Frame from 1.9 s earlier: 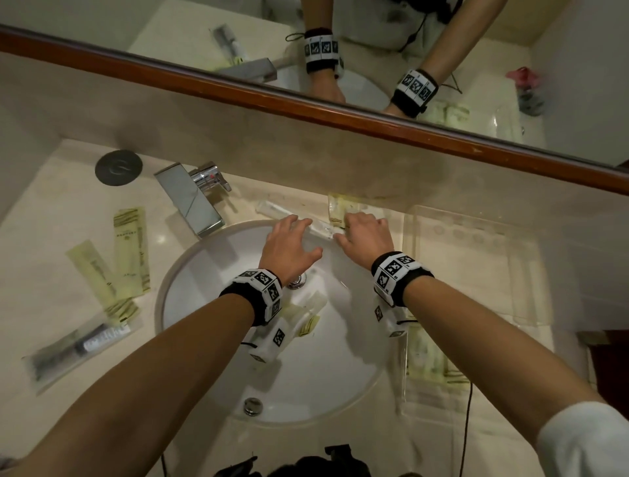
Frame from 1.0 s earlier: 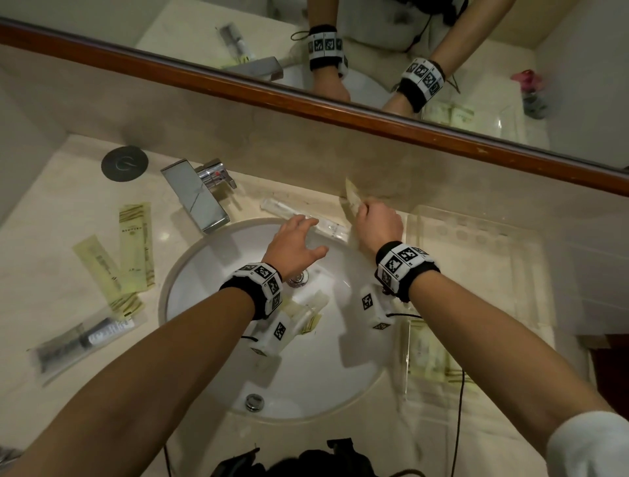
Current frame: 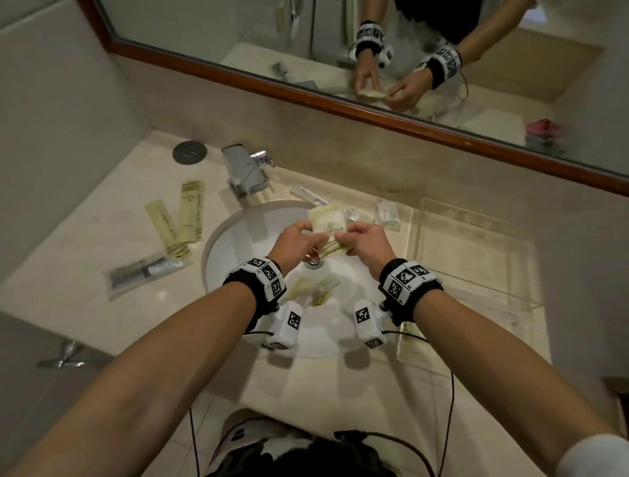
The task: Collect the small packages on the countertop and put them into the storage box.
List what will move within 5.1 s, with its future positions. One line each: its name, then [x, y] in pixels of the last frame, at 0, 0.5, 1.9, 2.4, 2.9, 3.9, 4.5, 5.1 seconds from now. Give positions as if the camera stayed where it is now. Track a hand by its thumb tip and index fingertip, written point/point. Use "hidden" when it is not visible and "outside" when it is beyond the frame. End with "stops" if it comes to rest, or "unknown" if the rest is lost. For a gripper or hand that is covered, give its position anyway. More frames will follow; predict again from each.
small yellow sachet: [328, 229] [318, 266] [339, 279] [337, 278] [338, 282] [338, 265] [357, 254] [395, 269]
small yellow sachet: [319, 292] [319, 292] [319, 292] [319, 292] [319, 292] [318, 246] [339, 241] [372, 256]
left hand: [325, 236]/[319, 236] [311, 281]/[307, 283] [304, 279]/[313, 268] [307, 276]/[315, 275] [302, 280]/[305, 279] [303, 244]/[312, 239] [330, 255]/[335, 238] [382, 257]/[377, 248]
right hand: [336, 237]/[342, 237] [322, 256]/[322, 257] [348, 275]/[349, 281] [346, 274]/[346, 279] [347, 277]/[347, 283] [346, 263]/[349, 264] [366, 254]/[365, 253] [402, 266]/[404, 266]

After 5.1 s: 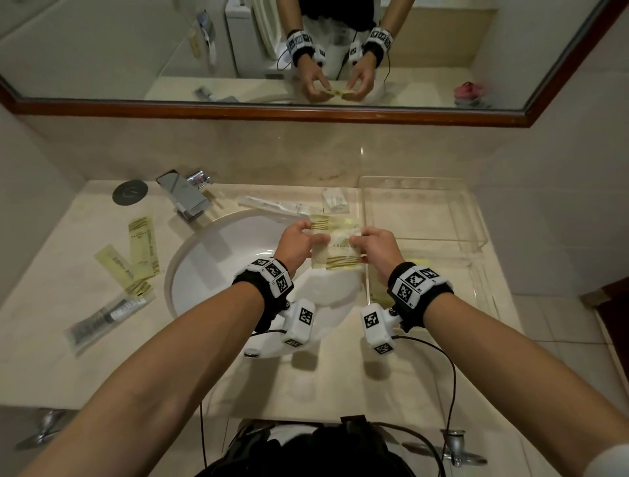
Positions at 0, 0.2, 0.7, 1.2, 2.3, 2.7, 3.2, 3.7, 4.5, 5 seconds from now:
small yellow sachet: [343, 245] [362, 248] [410, 260] [468, 275] [444, 282] hidden hidden hidden hidden hidden
small yellow sachet: [320, 239] [341, 242] [390, 251] [414, 253] [418, 252] [443, 257] [462, 279] [451, 278] [437, 273] [437, 273]
left hand: [329, 238]/[322, 231] [348, 241]/[340, 233] [383, 255]/[383, 251] [400, 251]/[399, 244] [403, 248]/[403, 241] [430, 255]/[427, 249] [423, 283]/[429, 269] [419, 288]/[426, 267] stops
right hand: [349, 241]/[350, 240] [363, 245]/[362, 241] [408, 256]/[409, 252] [478, 266]/[483, 250] [463, 275]/[463, 262] [444, 263]/[441, 257] [469, 280]/[473, 263] [462, 287]/[453, 257] [452, 296]/[440, 267] [448, 298]/[436, 267]

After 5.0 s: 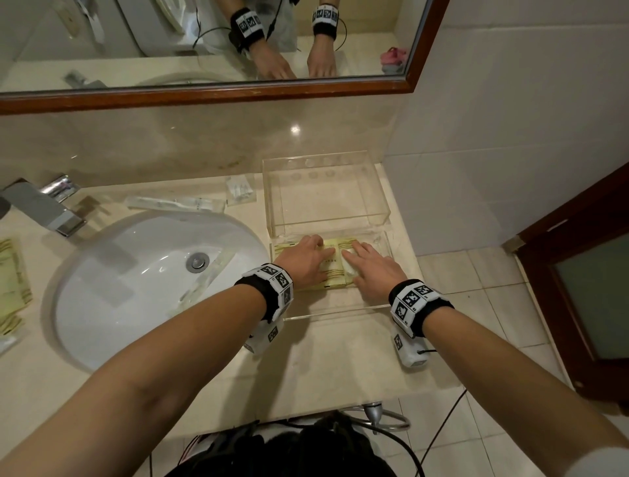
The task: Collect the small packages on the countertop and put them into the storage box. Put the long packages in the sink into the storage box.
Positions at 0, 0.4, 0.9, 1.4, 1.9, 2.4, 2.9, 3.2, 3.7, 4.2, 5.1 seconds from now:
long clear toothbrush packet: [176, 205] [176, 205] [176, 205] [176, 205] [176, 205] [169, 203] [177, 218] [188, 230] [249, 246] [317, 264] [338, 296]
left hand: [327, 273]/[332, 250] [312, 253]/[309, 227] [205, 249]/[195, 223] [162, 243]/[143, 218] [164, 226]/[144, 202] [159, 225]/[139, 204] [157, 226]/[150, 202] [156, 232]/[165, 229] [224, 244]/[227, 243] [293, 262]/[294, 262] [318, 293]/[322, 290]
right hand: [358, 275]/[344, 246] [328, 256]/[326, 225] [237, 252]/[237, 218] [201, 244]/[201, 213] [199, 225]/[196, 193] [204, 206]/[198, 201] [203, 206]/[195, 208] [210, 214]/[201, 217] [270, 235]/[267, 237] [343, 255]/[337, 258] [364, 288]/[358, 284]

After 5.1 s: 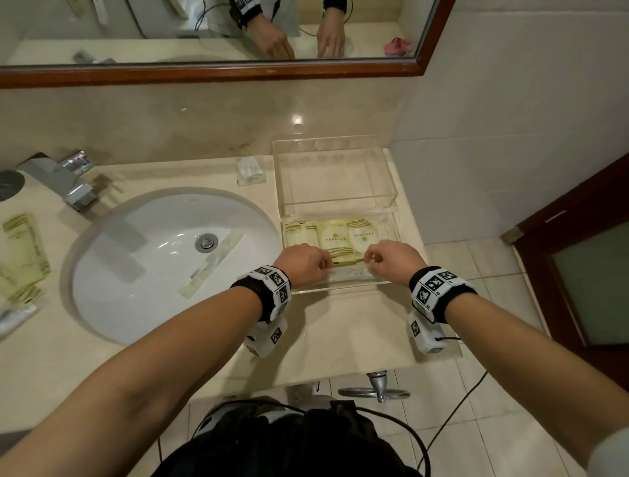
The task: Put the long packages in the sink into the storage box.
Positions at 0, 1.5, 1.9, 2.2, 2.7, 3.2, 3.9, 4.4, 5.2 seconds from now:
long clear toothbrush packet: [212, 264] [212, 264] [212, 264] [208, 265] [210, 276] [213, 272] [204, 244] [237, 227] [338, 257]
left hand: [328, 269]/[331, 267] [171, 261]/[162, 249] [181, 254]/[173, 242] [191, 251]/[183, 242] [193, 255]/[187, 247] [196, 261]/[195, 250] [183, 245]/[183, 249] [214, 226]/[222, 226] [321, 256]/[330, 252]
right hand: [371, 264]/[366, 262] [215, 257]/[211, 236] [221, 250]/[215, 231] [222, 242]/[212, 229] [223, 249]/[215, 245] [225, 250]/[223, 256] [214, 233]/[210, 235] [249, 218]/[244, 215] [361, 250]/[349, 254]

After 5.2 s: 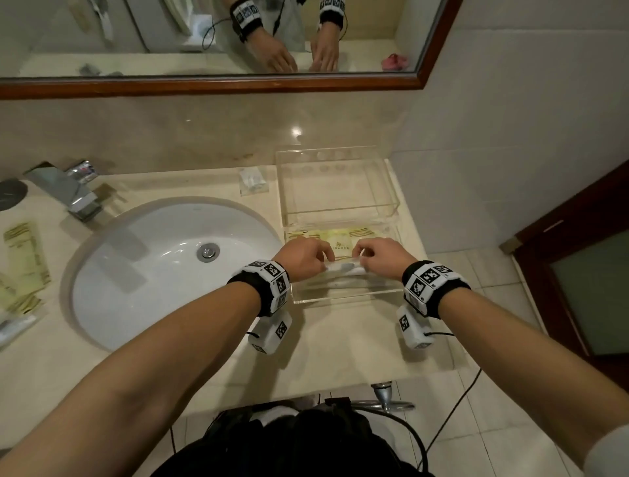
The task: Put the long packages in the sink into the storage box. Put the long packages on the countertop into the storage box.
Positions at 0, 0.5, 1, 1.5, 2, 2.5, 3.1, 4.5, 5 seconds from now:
long clear toothbrush packet: [341, 266] [348, 278] [349, 282] [330, 282] stops
left hand: [325, 265]/[333, 261] [323, 275]/[337, 273] [331, 276]/[335, 270] [298, 254]/[298, 233] [186, 241]/[183, 221] [70, 264]/[62, 247] outside [0, 269]/[4, 251] outside/[5, 234]
right hand: [364, 259]/[353, 263] [377, 273]/[364, 271] [380, 275]/[364, 272] [341, 257]/[336, 232] [226, 243]/[228, 218] [114, 260]/[116, 234] [32, 282]/[47, 260] [55, 270]/[61, 270] [41, 250]/[31, 253]

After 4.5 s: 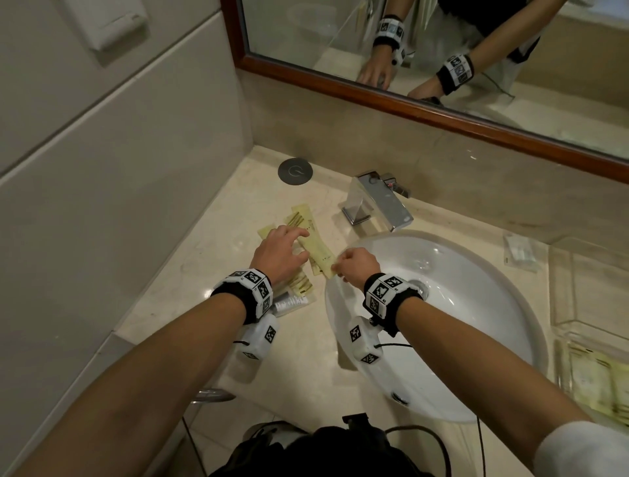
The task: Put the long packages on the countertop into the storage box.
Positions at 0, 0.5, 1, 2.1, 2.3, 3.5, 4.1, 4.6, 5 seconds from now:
long yellow packet: [313, 243] [318, 241] [323, 243] [314, 232] [312, 231] [428, 285] [527, 315] [588, 348] [614, 358]
long yellow packet: [308, 225] [308, 225] [308, 225] [324, 250] [324, 252] [475, 323] [603, 364] outside outside
left hand: [305, 250]/[307, 233] [306, 241]/[316, 219] [307, 232]/[307, 234] [294, 232]/[294, 233] [294, 231]/[295, 232] [416, 284]/[411, 286] [514, 316]/[507, 317] [582, 346]/[572, 345] [604, 356]/[593, 353]
right hand: [333, 266]/[336, 268] [341, 249]/[336, 249] [345, 245]/[346, 241] [341, 268]/[347, 268] [330, 268]/[338, 260] [472, 317]/[461, 315] [596, 355]/[585, 357] outside outside

